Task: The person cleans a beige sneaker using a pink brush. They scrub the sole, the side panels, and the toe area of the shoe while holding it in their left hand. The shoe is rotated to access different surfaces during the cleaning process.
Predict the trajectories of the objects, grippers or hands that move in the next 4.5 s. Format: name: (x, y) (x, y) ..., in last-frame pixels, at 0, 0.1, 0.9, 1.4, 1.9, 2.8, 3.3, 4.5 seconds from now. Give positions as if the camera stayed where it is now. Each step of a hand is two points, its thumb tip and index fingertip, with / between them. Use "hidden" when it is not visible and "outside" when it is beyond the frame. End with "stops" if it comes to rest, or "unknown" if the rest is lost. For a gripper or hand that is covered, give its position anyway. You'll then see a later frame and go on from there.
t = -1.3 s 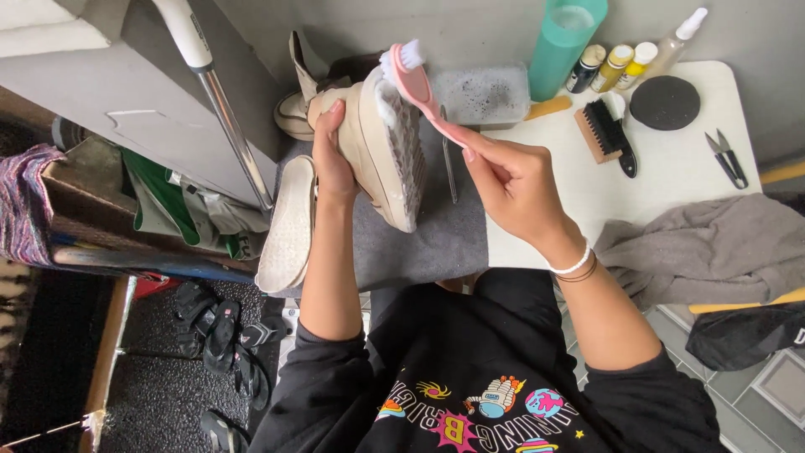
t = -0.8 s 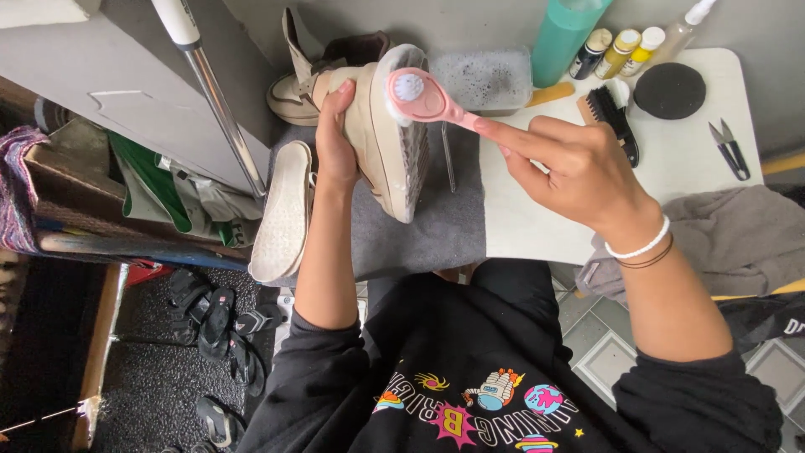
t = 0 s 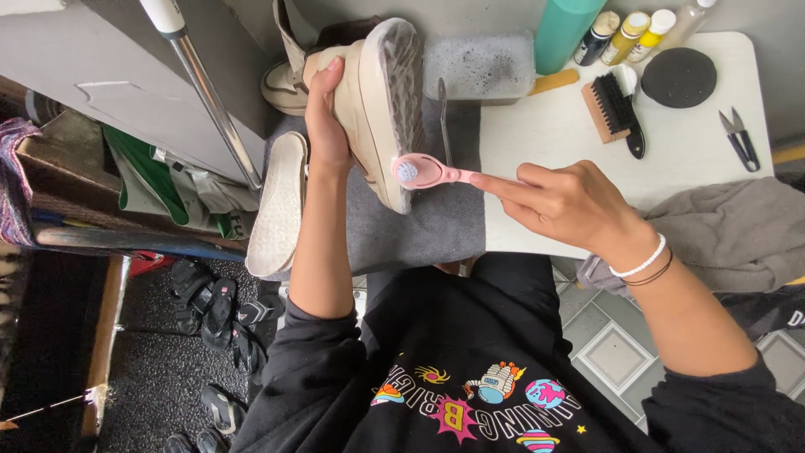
beige sneaker: (377, 113) (377, 114) (358, 110) (352, 109) (345, 112) (348, 119) (331, 140) (349, 134)
pink brush: (455, 175) (459, 177) (418, 157) (428, 186) (439, 201) (450, 193) (453, 204) (527, 104)
left hand: (337, 63)/(352, 75) (336, 64)/(359, 67) (304, 71)/(335, 47) (291, 76)/(326, 51) (273, 88)/(282, 78) (297, 113)/(292, 97) (253, 134)/(253, 126) (335, 147)/(322, 140)
right hand: (511, 183)/(474, 177) (510, 184)/(478, 179) (451, 192)/(436, 169) (451, 221)/(438, 195) (460, 235)/(450, 214) (478, 228)/(460, 201) (469, 236)/(457, 210) (536, 136)/(540, 114)

